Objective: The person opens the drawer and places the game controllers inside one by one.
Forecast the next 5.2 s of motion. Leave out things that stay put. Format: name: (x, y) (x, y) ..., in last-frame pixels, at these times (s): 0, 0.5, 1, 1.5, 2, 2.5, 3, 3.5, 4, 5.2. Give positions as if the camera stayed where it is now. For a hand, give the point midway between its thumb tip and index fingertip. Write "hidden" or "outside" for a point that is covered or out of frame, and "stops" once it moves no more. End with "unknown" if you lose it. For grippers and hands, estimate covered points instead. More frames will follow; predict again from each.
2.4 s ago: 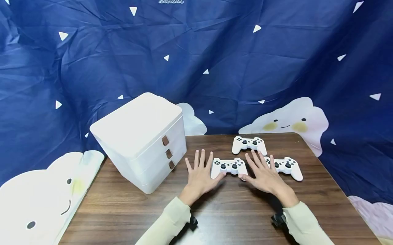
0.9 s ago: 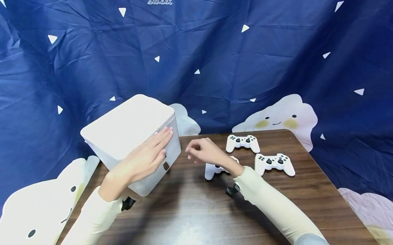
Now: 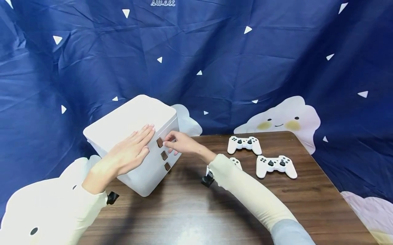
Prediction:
white drawer with brown pull tab: (160, 142) (160, 142) (160, 142) (160, 141) (163, 142) (170, 146) (177, 150) (185, 152) (191, 154) (191, 155)
right hand: (169, 142) (167, 144) (166, 147) (166, 146) (171, 148) (180, 152) (186, 156) (194, 158) (201, 160) (234, 154)

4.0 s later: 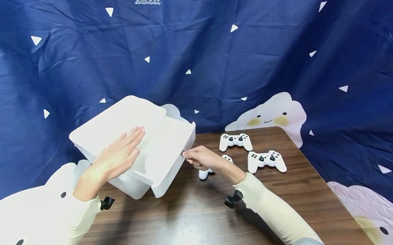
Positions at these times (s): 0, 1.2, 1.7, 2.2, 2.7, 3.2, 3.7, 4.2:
right hand: (192, 159) (226, 152) (230, 154) (226, 160) (226, 162) (225, 162) (225, 162) (229, 157)

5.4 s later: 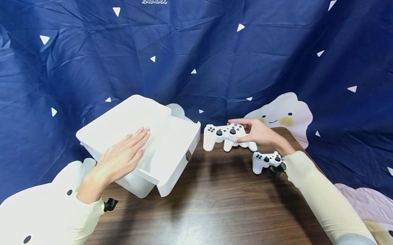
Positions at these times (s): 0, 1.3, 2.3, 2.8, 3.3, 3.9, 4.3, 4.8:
white game controller: (225, 133) (198, 116) (167, 130) (164, 138) (162, 142) (165, 141) (166, 141) (168, 143)
right hand: (236, 131) (209, 114) (178, 122) (174, 130) (171, 134) (175, 135) (176, 136) (177, 131)

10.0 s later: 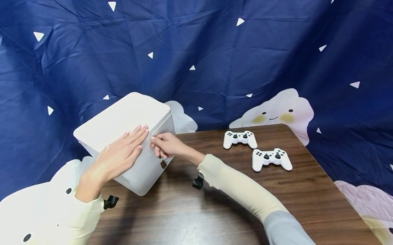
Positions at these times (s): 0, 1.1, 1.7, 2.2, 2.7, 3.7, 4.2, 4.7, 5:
white drawer with brown pull tab: (159, 153) (159, 153) (160, 153) (159, 153) (160, 153) (180, 161) (186, 165) stops
right hand: (156, 144) (167, 148) (165, 154) (165, 156) (167, 156) (188, 165) (194, 170) (197, 170) (197, 168)

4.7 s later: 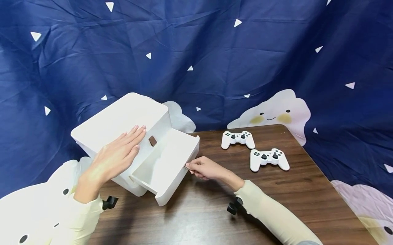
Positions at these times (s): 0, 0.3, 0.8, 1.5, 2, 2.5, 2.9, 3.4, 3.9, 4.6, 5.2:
white game controller: (269, 158) (269, 158) (269, 158) (269, 158) (269, 158) (269, 158) (268, 158) (266, 159) (266, 160) (267, 149) (261, 138)
right hand: (195, 170) (195, 168) (207, 163) (267, 146) (287, 149) (281, 155) (280, 156) (277, 157) (277, 158) (279, 147) (272, 135)

